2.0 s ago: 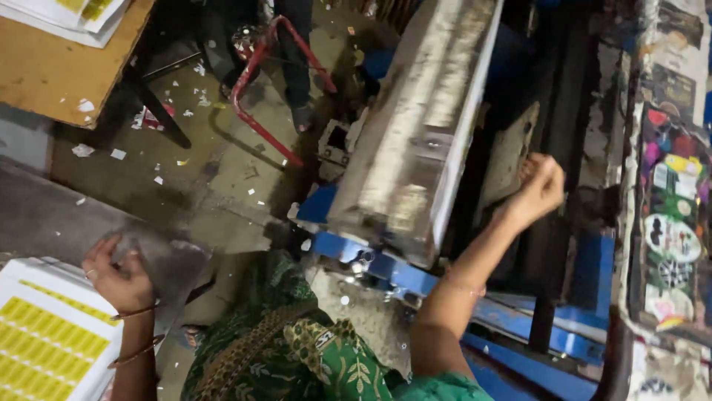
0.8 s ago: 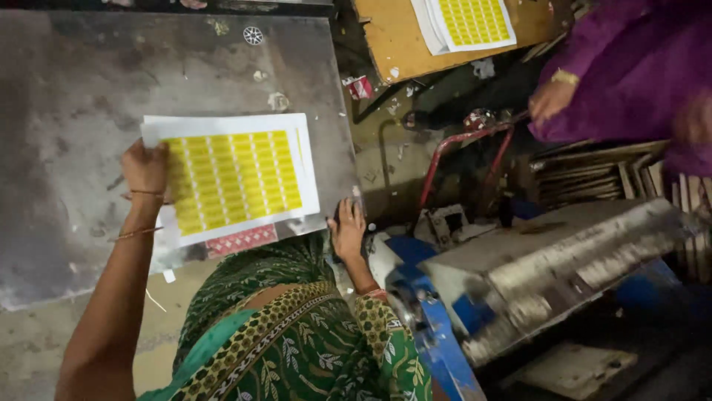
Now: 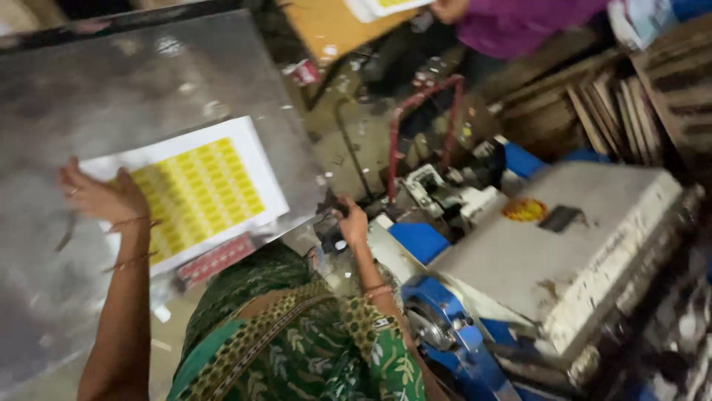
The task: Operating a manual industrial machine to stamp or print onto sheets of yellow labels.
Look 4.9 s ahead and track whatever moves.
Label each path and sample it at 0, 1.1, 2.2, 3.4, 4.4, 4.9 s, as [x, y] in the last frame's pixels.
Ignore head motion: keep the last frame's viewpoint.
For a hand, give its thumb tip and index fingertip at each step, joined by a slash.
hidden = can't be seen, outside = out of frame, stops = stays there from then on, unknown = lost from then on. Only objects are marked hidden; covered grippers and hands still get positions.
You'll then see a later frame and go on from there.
yellow label sheet: [187, 198] [201, 195] hidden hidden hidden hidden
yellow label sheet: hidden [398, 138] [203, 191] [192, 187] hidden hidden
yellow label sheet: hidden [529, 172] hidden [465, 141] [200, 186] [194, 190]
left hand: [132, 179]/[79, 166] [330, 195]/[328, 184] [149, 162]/[142, 154] [325, 199]/[322, 184] [129, 168]/[101, 153] [170, 156]/[154, 141]
right hand: [334, 215]/[341, 198] [391, 197]/[395, 175] [272, 218]/[282, 181] [438, 186]/[466, 177] [253, 220]/[252, 185] [295, 227]/[303, 197]

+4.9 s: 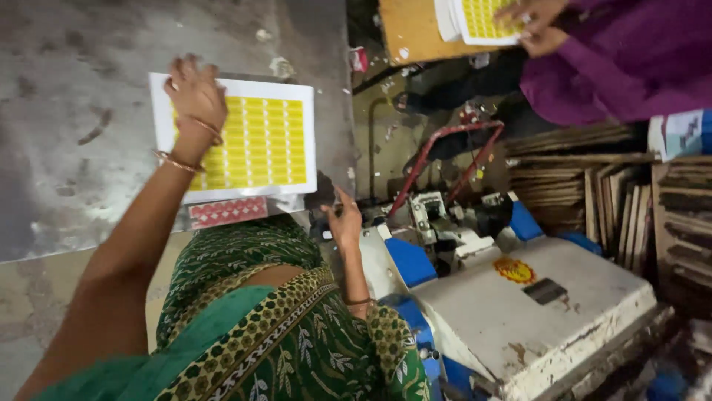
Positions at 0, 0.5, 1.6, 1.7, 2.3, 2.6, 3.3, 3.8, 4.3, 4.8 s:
yellow label sheet: [236, 138] [212, 129] [212, 129] hidden hidden hidden hidden hidden hidden hidden
yellow label sheet: hidden hidden [341, 160] [278, 149] [240, 138] [231, 139] [228, 135] [228, 135] hidden hidden
yellow label sheet: [481, 0] [481, 0] [481, 0] hidden hidden hidden [534, 259] [446, 165] [220, 131] [231, 132]
left hand: [227, 96]/[217, 75] [365, 209]/[373, 193] [280, 127]/[269, 133] [224, 104]/[219, 115] [190, 92]/[189, 78] [235, 110]/[228, 89] [355, 204]/[359, 190] [369, 211]/[370, 189] [169, 86]/[157, 82] [172, 79]/[169, 71]
right hand: [320, 210]/[339, 185] [489, 284]/[482, 285] [312, 193]/[313, 170] [293, 189]/[294, 164] [299, 194]/[318, 168] [333, 215]/[346, 196] [500, 247]/[513, 260] [402, 192]/[405, 183] [266, 190]/[269, 161] [290, 194]/[309, 164]

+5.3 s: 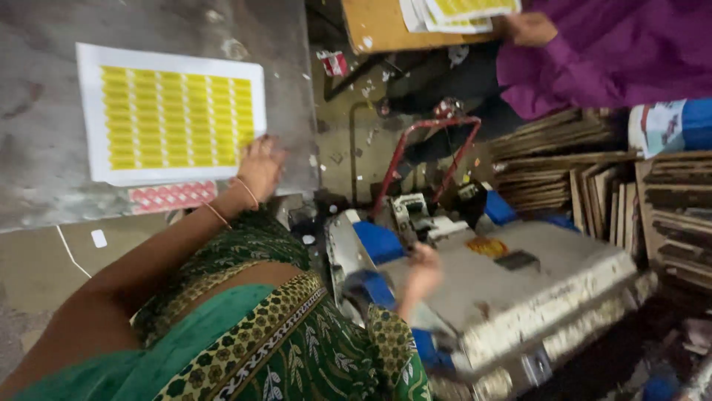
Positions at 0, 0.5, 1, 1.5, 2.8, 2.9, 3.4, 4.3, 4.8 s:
yellow label sheet: hidden [504, 240] [371, 128] [274, 116] [137, 93] [137, 93] [137, 93] hidden hidden
yellow label sheet: [458, 1] [458, 1] [458, 1] [458, 1] [458, 1] [527, 253] [415, 117] [190, 92] [172, 86]
left hand: [275, 160]/[278, 143] [324, 194]/[329, 178] [332, 191]/[337, 177] [202, 108]/[221, 96] [278, 164]/[279, 152] [284, 134]/[283, 124] [337, 185]/[341, 154] [146, 56]/[138, 47] [272, 119]/[273, 95]
right hand: [418, 250]/[414, 247] [465, 215]/[481, 224] [392, 180]/[394, 178] [306, 177]/[310, 167] [565, 331]/[553, 317] [492, 251]/[497, 258] [373, 161]/[373, 151] [255, 166]/[281, 131] [351, 212]/[356, 202]

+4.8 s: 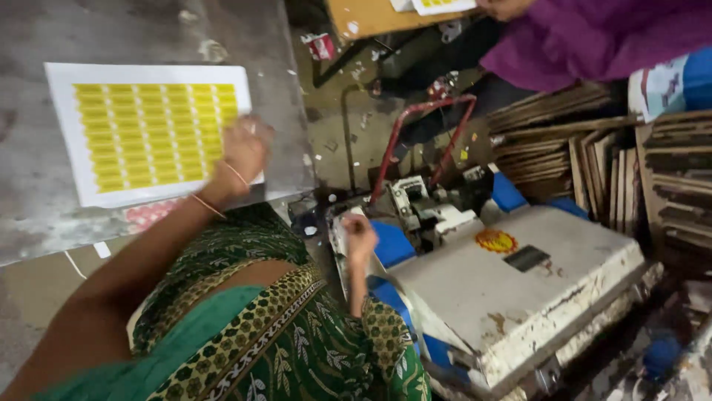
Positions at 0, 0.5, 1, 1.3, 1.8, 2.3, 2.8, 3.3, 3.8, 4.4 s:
yellow label sheet: [610, 278] [610, 278] [440, 165] [299, 145] [169, 123] [165, 130] [145, 123] [145, 123] [145, 123] hidden
yellow label sheet: hidden hidden [521, 258] [521, 258] hidden hidden hidden [504, 192] [322, 180] [122, 118]
left hand: [261, 142]/[259, 118] [329, 187]/[331, 170] [336, 193]/[341, 176] [252, 125]/[250, 122] [99, 82]/[64, 43] [157, 93]/[144, 66] [300, 183]/[312, 166] [296, 193]/[300, 176] [253, 148]/[248, 134] [89, 87]/[77, 57]
right hand: [347, 222]/[351, 212] [479, 224]/[488, 229] [379, 194]/[385, 168] [266, 182]/[260, 158] [240, 192]/[256, 147] [281, 202]/[301, 178] [573, 360]/[548, 348] [377, 213]/[409, 191] [254, 168]/[253, 151] [236, 189]/[256, 143]

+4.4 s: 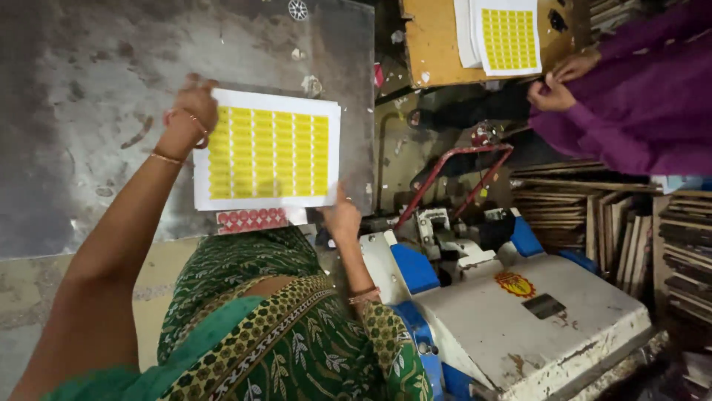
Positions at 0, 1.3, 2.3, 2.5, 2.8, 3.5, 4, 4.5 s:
yellow label sheet: [268, 153] [303, 173] hidden hidden hidden hidden hidden hidden
yellow label sheet: hidden [501, 255] [256, 160] [264, 154] [252, 152] [206, 136] stops
yellow label sheet: [510, 40] [510, 40] [510, 40] [510, 40] [510, 40] [510, 40] [464, 180] [324, 153]
left hand: [208, 106]/[204, 79] [354, 209]/[364, 195] [203, 130]/[191, 121] [194, 97]/[183, 66] [187, 104]/[183, 96] [363, 209]/[378, 194] [367, 220]/[375, 204] [273, 140]/[269, 139]
right hand: [315, 213]/[343, 177] [466, 242]/[489, 249] [296, 212]/[304, 185] [311, 212]/[338, 171] [317, 219]/[344, 186] [543, 363]/[537, 351] [423, 227]/[427, 216] [331, 187]/[342, 161]

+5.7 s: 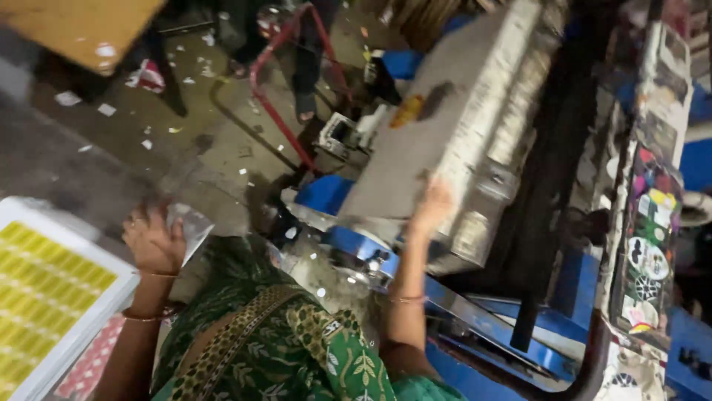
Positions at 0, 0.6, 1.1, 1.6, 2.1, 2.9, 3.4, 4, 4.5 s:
stack of yellow label sheets: [44, 299] [44, 299] [44, 299] [44, 299] [62, 292] [52, 288] [34, 303] stops
yellow label sheet: hidden [287, 92] [135, 190] [33, 299] [74, 284] [55, 286] [35, 301] stops
left hand: [180, 225]/[167, 205] [188, 238]/[176, 216] [90, 239]/[81, 233] outside outside/[5, 315] outside [10, 297]/outside outside outside
right hand: [424, 177]/[417, 185] [294, 170]/[318, 125] [126, 267]/[99, 239] [105, 242]/[97, 219] [85, 213]/[92, 221] [153, 278]/[148, 241] [6, 358]/outside [102, 253]/[108, 214] [298, 232]/[299, 226]

